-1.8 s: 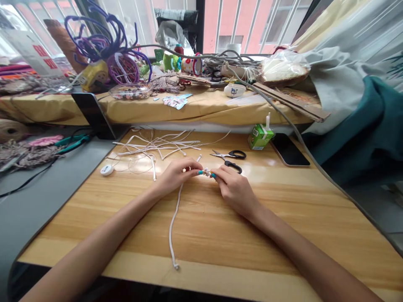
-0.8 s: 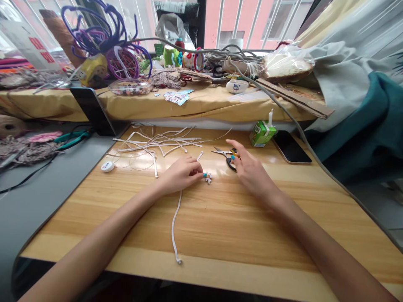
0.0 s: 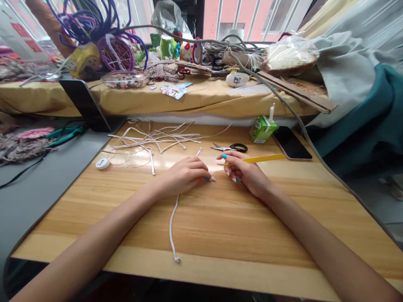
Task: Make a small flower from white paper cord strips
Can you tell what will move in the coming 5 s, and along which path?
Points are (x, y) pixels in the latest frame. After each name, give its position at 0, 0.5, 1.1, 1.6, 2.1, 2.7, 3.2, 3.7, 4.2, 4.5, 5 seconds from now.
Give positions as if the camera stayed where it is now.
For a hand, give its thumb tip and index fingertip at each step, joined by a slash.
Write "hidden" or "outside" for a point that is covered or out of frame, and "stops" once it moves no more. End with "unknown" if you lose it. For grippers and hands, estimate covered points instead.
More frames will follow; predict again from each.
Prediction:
yellow tweezers: (253, 160) (246, 163) (244, 172) (240, 180) (241, 177) (241, 177) (237, 187) (240, 176) stops
left hand: (207, 177)/(212, 179) (197, 170)/(209, 169) (202, 176)/(208, 170) (201, 179)/(204, 177) (202, 180)/(205, 179) (204, 181)/(206, 181) (204, 182)/(206, 181) (201, 182)/(207, 182) (202, 180)/(204, 180) (202, 180)/(203, 180) (202, 183)/(207, 182)
right hand: (224, 155)/(223, 162) (221, 161)/(219, 163) (217, 169)/(217, 167) (215, 176)/(216, 175) (217, 172)/(218, 170) (217, 173)/(217, 170) (216, 176)/(214, 174) (219, 172)/(221, 171) (216, 173)/(217, 171) (216, 174)/(216, 170) (215, 175)/(215, 175)

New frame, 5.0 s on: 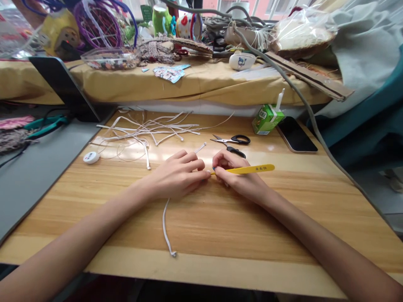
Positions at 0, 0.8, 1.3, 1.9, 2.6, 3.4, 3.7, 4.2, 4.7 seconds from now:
yellow tweezers: (242, 170) (249, 162) (249, 166) (244, 170) (242, 174) (242, 169) stops
white cord strip with knotted end: (167, 202) (162, 197) (165, 199) (160, 206) (161, 202) (161, 202) (161, 202) (161, 202) (160, 196)
left hand: (202, 178)/(207, 177) (197, 171)/(201, 166) (200, 171)/(201, 163) (200, 175)/(204, 168) (203, 177)/(204, 176) (202, 177)/(203, 175) (203, 177)/(203, 176) (202, 177)/(204, 176) (202, 177)/(202, 179)
right hand: (217, 169)/(216, 169) (220, 160)/(220, 157) (221, 161)/(222, 163) (217, 167)/(220, 168) (216, 168)/(220, 172) (215, 165)/(222, 171) (215, 166)/(221, 172) (215, 168)/(212, 160) (219, 166)/(219, 164)

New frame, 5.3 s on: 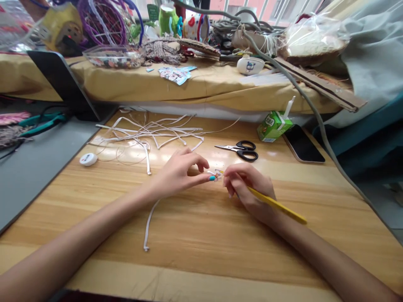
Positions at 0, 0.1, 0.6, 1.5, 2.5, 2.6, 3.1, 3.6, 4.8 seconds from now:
small white cord flower: (215, 174) (217, 174) (213, 172) (211, 186) (214, 186) (214, 187) (214, 184) (213, 181) (213, 181)
yellow tweezers: (263, 197) (262, 203) (262, 199) (258, 177) (247, 165) (248, 165) (245, 163) (262, 180) (268, 172)
white cord strip with knotted end: (156, 203) (154, 210) (154, 210) (145, 219) (150, 212) stops
left hand: (211, 176)/(207, 169) (213, 176)/(212, 174) (209, 170)/(213, 173) (206, 181)/(212, 182) (207, 179)/(214, 182) (207, 178)/(215, 183) (204, 175)/(203, 180) (206, 182)/(207, 180) (209, 187)/(210, 180)
right hand: (231, 175)/(225, 176) (231, 180)/(223, 179) (231, 176)/(227, 173) (227, 170)/(224, 168) (223, 172)/(222, 165) (223, 171)/(222, 165) (224, 169)/(225, 165) (229, 165)/(224, 161) (242, 157)/(225, 168)

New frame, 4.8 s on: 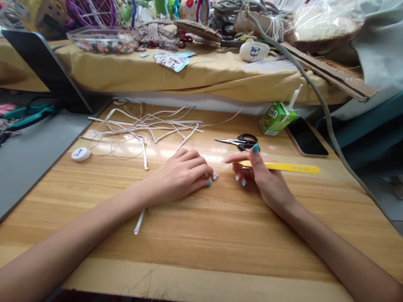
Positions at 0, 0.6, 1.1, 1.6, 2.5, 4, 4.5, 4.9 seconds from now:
small white cord flower: (214, 176) (214, 184) (215, 185) (213, 188) (213, 188) (214, 190) (220, 195) (213, 192)
yellow tweezers: (273, 166) (260, 179) (260, 176) (259, 181) (256, 172) (273, 177) (285, 175) (286, 176)
white cord strip with knotted end: (143, 214) (143, 214) (143, 214) (143, 214) (143, 214) (143, 214) (139, 223) (139, 222)
left hand: (210, 183)/(210, 176) (207, 182)/(211, 181) (208, 187)/(213, 187) (207, 185)/(212, 187) (205, 184)/(214, 187) (208, 188)/(213, 183) (209, 193)/(216, 185) (213, 200)/(213, 186)
right hand: (245, 150)/(227, 163) (219, 174)/(224, 173) (223, 173)/(226, 168) (222, 176)/(225, 174) (224, 174)/(227, 170) (229, 166)/(237, 164) (240, 159)/(246, 162) (240, 160)/(246, 162)

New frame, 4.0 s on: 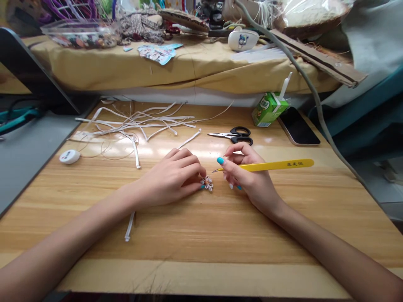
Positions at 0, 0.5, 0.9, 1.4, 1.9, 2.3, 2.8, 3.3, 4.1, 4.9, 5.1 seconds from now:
yellow tweezers: (263, 167) (276, 164) (276, 165) (256, 176) (248, 171) (245, 168) (234, 157) (253, 157) (261, 164) (257, 172) (253, 173)
white cord strip with knotted end: (133, 216) (130, 221) (130, 220) (130, 220) (125, 220) (126, 220) (126, 220) (129, 219) (188, 144) (179, 151) (183, 148)
left hand: (202, 183)/(206, 177) (203, 187)/(209, 179) (206, 194)/(207, 180) (196, 184)/(202, 182) (196, 181)/(202, 184) (196, 184)/(203, 186) (197, 182)/(203, 186) (202, 184)/(200, 176) (199, 171)/(205, 167) (206, 186)/(205, 178) (207, 186)/(204, 177)
right hand: (220, 159)/(228, 156) (231, 152)/(238, 154) (231, 153)/(237, 154) (214, 172)/(220, 166) (210, 169)/(217, 165) (209, 171)/(215, 167) (211, 171)/(216, 166) (215, 156)/(224, 156) (226, 152)/(231, 160) (219, 164)/(231, 171) (217, 167)/(229, 175)

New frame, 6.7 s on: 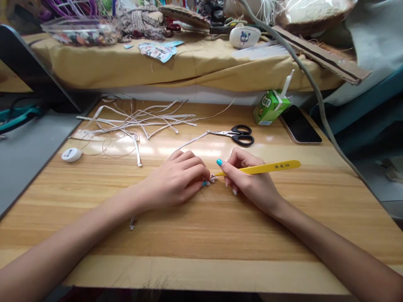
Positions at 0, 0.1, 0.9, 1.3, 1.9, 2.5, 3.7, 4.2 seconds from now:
small white cord flower: (211, 179) (211, 180) (207, 185) (206, 184) (208, 185) (209, 185) (210, 178) (204, 172)
yellow tweezers: (258, 169) (259, 170) (264, 175) (257, 173) (252, 175) (256, 174) (259, 177) (264, 171)
left hand: (203, 181)/(209, 179) (204, 182)/(208, 181) (211, 191)/(206, 181) (199, 181)/(209, 179) (198, 178)/(205, 180) (199, 177)/(205, 179) (208, 183)/(203, 171) (201, 175)/(204, 168)
right hand: (218, 165)/(233, 173) (219, 163)/(234, 172) (222, 164)/(236, 175) (219, 165)/(231, 176) (214, 169)/(228, 180) (218, 165)/(230, 178) (224, 162)/(234, 177) (229, 151)/(224, 155)

